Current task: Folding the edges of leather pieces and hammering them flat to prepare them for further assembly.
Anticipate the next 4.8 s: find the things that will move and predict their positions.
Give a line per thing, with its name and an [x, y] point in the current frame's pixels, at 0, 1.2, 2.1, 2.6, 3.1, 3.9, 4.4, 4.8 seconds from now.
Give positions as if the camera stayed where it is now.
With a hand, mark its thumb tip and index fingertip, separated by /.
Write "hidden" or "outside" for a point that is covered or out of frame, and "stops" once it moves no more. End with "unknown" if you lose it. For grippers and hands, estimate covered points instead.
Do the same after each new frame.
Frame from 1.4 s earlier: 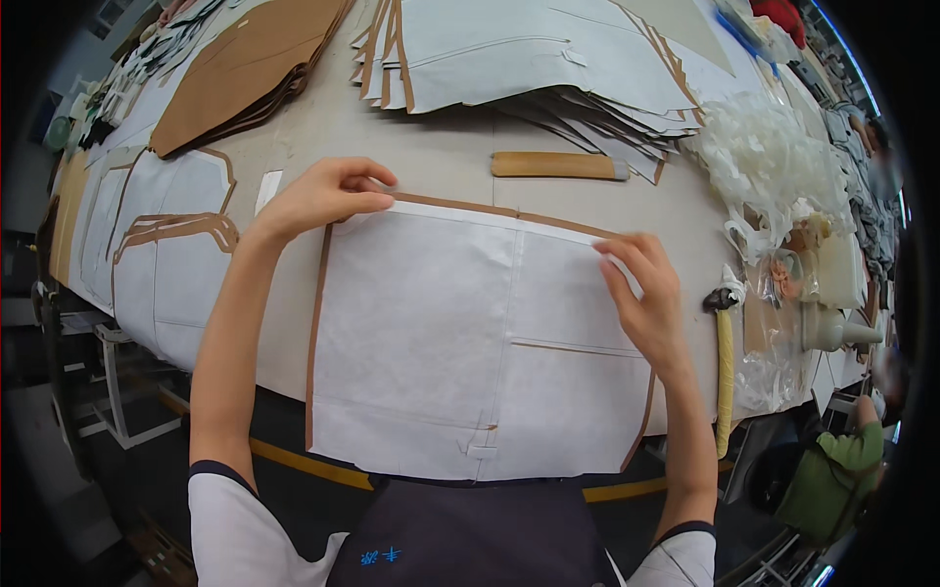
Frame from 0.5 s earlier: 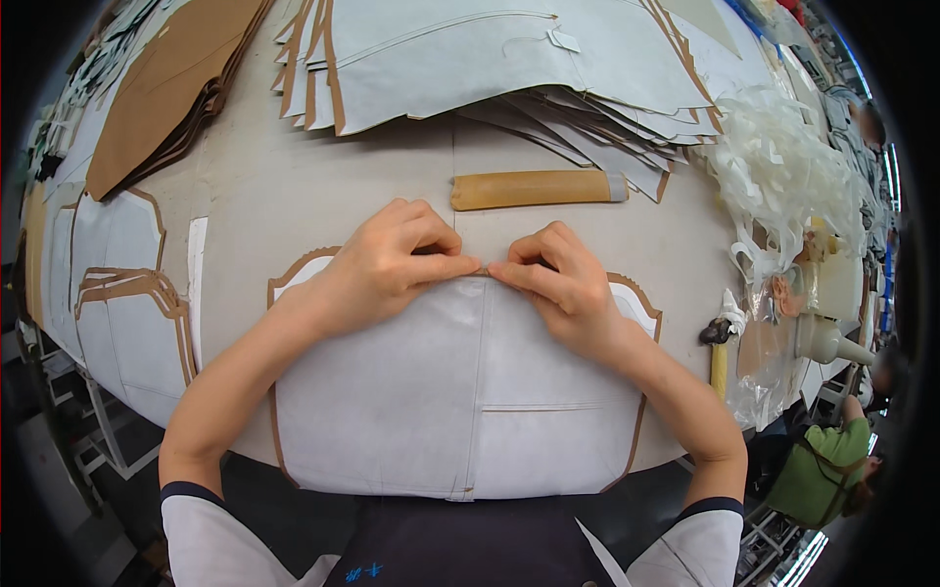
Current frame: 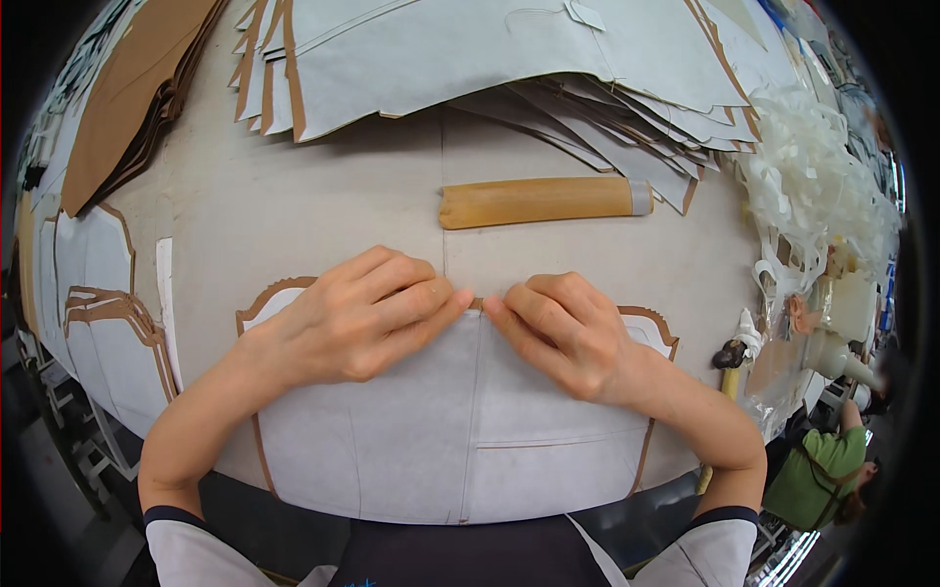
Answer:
white-backed leather panel with brown edges: [463, 411] [464, 408] [465, 410] [466, 410] [465, 409] [474, 417] [485, 424] [502, 420]
left hand: [419, 322]/[464, 296] [415, 323]/[462, 298] [419, 328]/[460, 304] [421, 331]/[462, 308] [427, 340]/[470, 309] [454, 332]/[495, 292] [445, 340]/[492, 289] [462, 330]/[521, 286]
right hand: [512, 325]/[509, 310] [509, 330]/[504, 306] [526, 333]/[499, 300] [518, 336]/[508, 310] [517, 339]/[507, 311] [513, 331]/[502, 297] [576, 340]/[574, 305] [619, 328]/[617, 306]

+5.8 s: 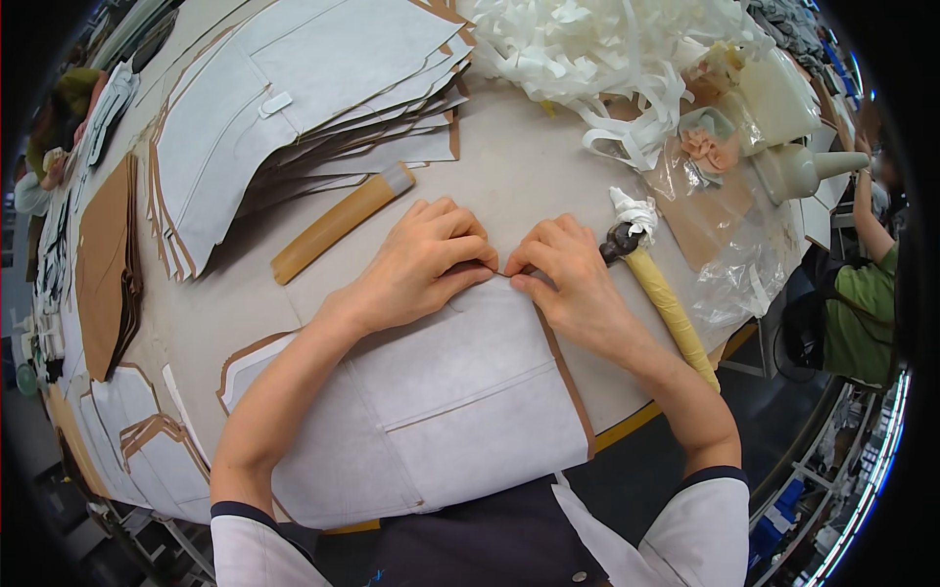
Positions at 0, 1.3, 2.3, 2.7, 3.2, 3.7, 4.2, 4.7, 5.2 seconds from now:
flat bamboo folding tool: [342, 222] [342, 222] [570, 234] [561, 215] [534, 197] [510, 183] [500, 177] [467, 176] [397, 205]
left hand: [483, 277]/[483, 266] [453, 290]/[454, 256] [471, 339]/[479, 299] [468, 347]/[480, 304] [468, 350]/[483, 308] [465, 363]/[481, 310] [465, 363]/[481, 311] [467, 365]/[485, 313] [473, 355]/[484, 317]
right hand: [517, 281]/[516, 276] [526, 302]/[507, 273] [555, 264]/[523, 246] [563, 261]/[527, 262] [533, 263]/[507, 259] [519, 263]/[499, 255] [519, 260]/[508, 256] [506, 265]/[510, 252] [426, 281]/[421, 282]

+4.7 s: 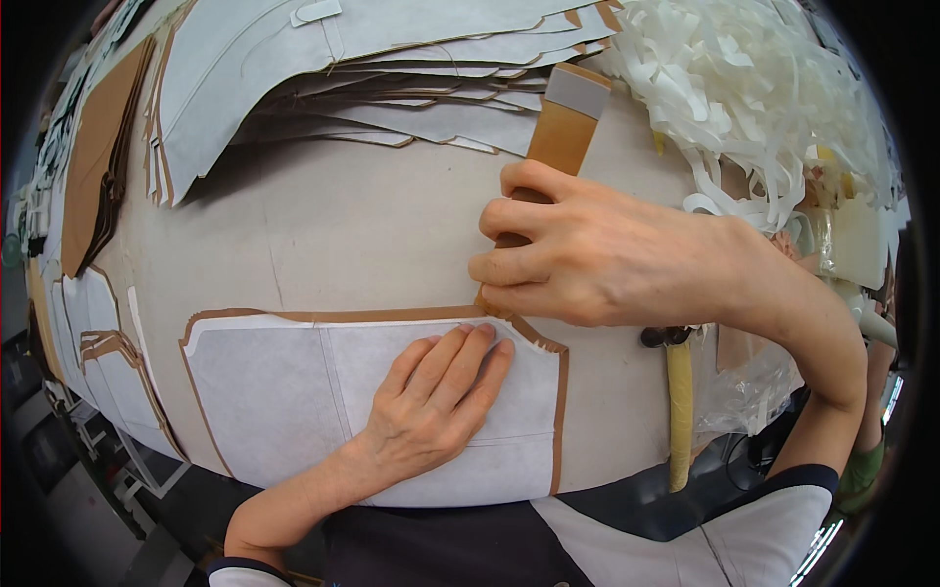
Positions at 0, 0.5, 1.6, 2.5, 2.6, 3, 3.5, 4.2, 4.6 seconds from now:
white-backed leather panel with brown edges: [372, 411] [370, 411] [306, 408] [281, 427] [282, 427] [278, 424] [270, 416] [277, 413] [299, 411]
flat bamboo folding tool: [543, 188] [443, 193] [534, 209] stops
left hand: [458, 389]/[499, 346] [469, 381]/[497, 350] [224, 328]/[209, 285] [228, 370]/[206, 347] [228, 370]/[206, 346] [229, 368]/[210, 348] [223, 374]/[199, 336] [219, 373]/[198, 337] [226, 349]/[200, 314]
right hand: [545, 308]/[556, 295] [446, 291]/[440, 291] [258, 308]/[245, 297] [220, 332]/[215, 333] [221, 329]/[215, 331] [235, 329]/[215, 333] [234, 340]/[216, 341] [229, 349]/[204, 341] [291, 307]/[270, 283]

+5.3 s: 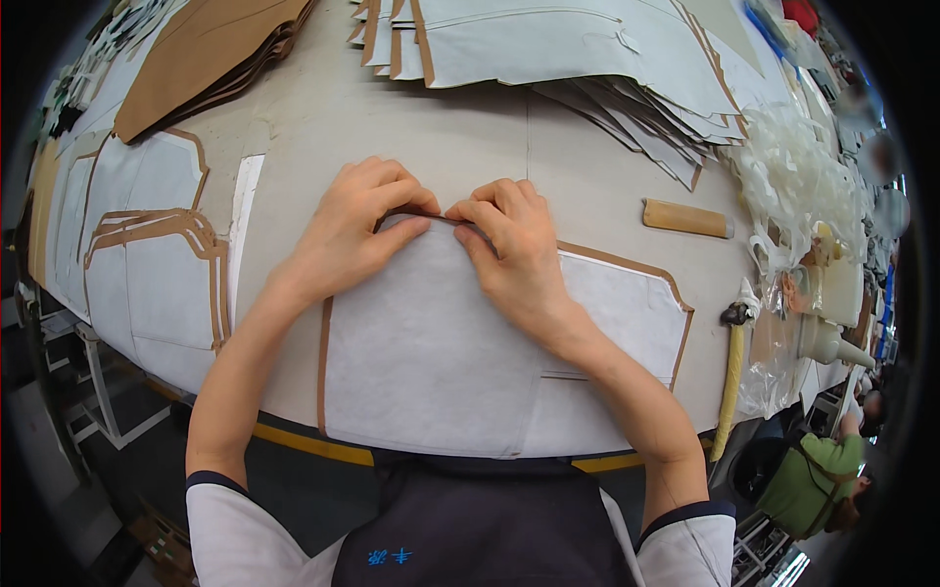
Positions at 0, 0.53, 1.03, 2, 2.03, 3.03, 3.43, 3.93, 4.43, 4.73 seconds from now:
white-backed leather panel with brown edges: [499, 340] [516, 347] [516, 348] [526, 344] [525, 345] [518, 343] [514, 342] [494, 347] [478, 358] [469, 359]
flat bamboo folding tool: [687, 219] [687, 219] [687, 219] [682, 225] [678, 221] [589, 170] [564, 163] [513, 158] [466, 156] [446, 150]
left hand: [418, 226]/[428, 210] [399, 229]/[408, 212] [390, 233]/[435, 217] [490, 310]/[521, 274] [490, 309]/[521, 273] [498, 311]/[519, 273] [502, 316]/[498, 269] [485, 320]/[466, 266] [474, 337]/[452, 283] [473, 337]/[432, 278]
right hand: [462, 230]/[454, 219] [440, 253]/[439, 228] [501, 268]/[492, 228] [680, 242]/[675, 205] [672, 240]/[666, 203] [586, 228]/[558, 223] [567, 215]/[533, 216] [524, 205]/[481, 207] [493, 209]/[436, 216] [470, 204]/[435, 208]

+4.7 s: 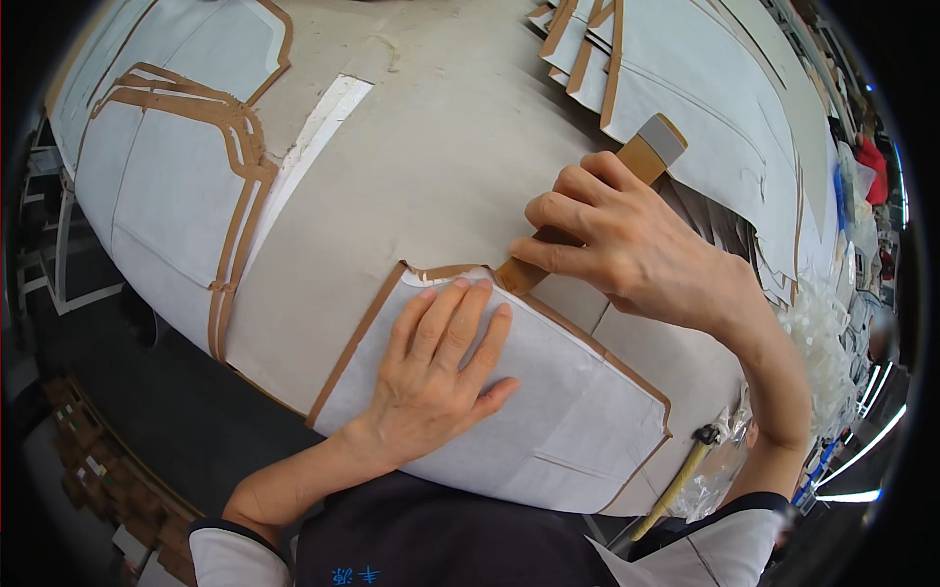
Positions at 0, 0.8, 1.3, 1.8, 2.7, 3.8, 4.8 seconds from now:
white-backed leather panel with brown edges: [499, 404] [517, 399] [519, 403] [505, 401] [500, 400] [516, 407] [512, 414]
flat bamboo folding tool: [590, 205] [665, 293] [642, 261] [598, 211] [550, 163] [696, 303] [705, 336]
hammer with yellow handle and wrapped head: [681, 478] [681, 478] [681, 478] [681, 478] [681, 478] hidden [590, 386]
left hand: [505, 379]/[500, 313] [491, 371]/[493, 306] [487, 367]/[494, 304] [500, 371]/[501, 309] [506, 374]/[503, 315] [462, 341]/[461, 294] [466, 329]/[471, 286]
right hand: [574, 263]/[542, 250] [645, 335]/[614, 316] [615, 308]/[594, 298] [580, 271]/[551, 261] [530, 247]/[540, 244] [661, 303]/[677, 261] [538, 321]/[569, 265]

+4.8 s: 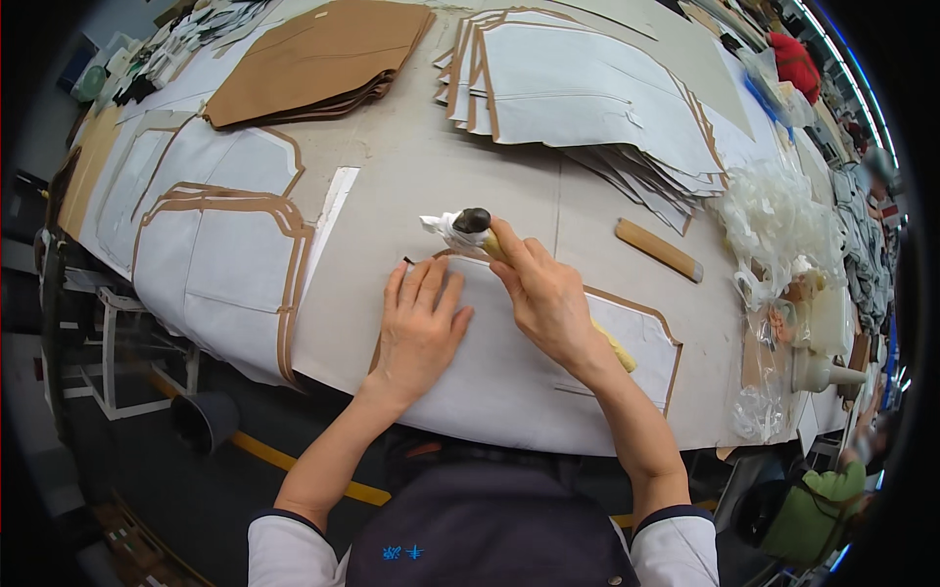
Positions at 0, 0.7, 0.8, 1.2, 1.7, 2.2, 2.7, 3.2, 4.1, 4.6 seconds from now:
hammer with yellow handle and wrapped head: [546, 289] [514, 283] [514, 279] [528, 288] [557, 304] [670, 341] [659, 329] [650, 310] [633, 321] [634, 310]
left hand: [462, 309]/[452, 272] [461, 316]/[455, 283] [461, 315]/[455, 283] [461, 316]/[457, 281] [454, 314]/[454, 281] [540, 325]/[556, 290] [541, 330]/[553, 303] [547, 332]/[557, 308] [550, 329]/[560, 307] [544, 336]/[556, 310]
right hand: [498, 269]/[495, 219] [475, 283]/[457, 227] [475, 285]/[456, 228] [487, 278]/[482, 223] [506, 286]/[500, 236] [634, 332]/[645, 291] [615, 326]/[628, 280] [611, 323]/[624, 274] [587, 319]/[596, 267] [585, 309]/[597, 254]

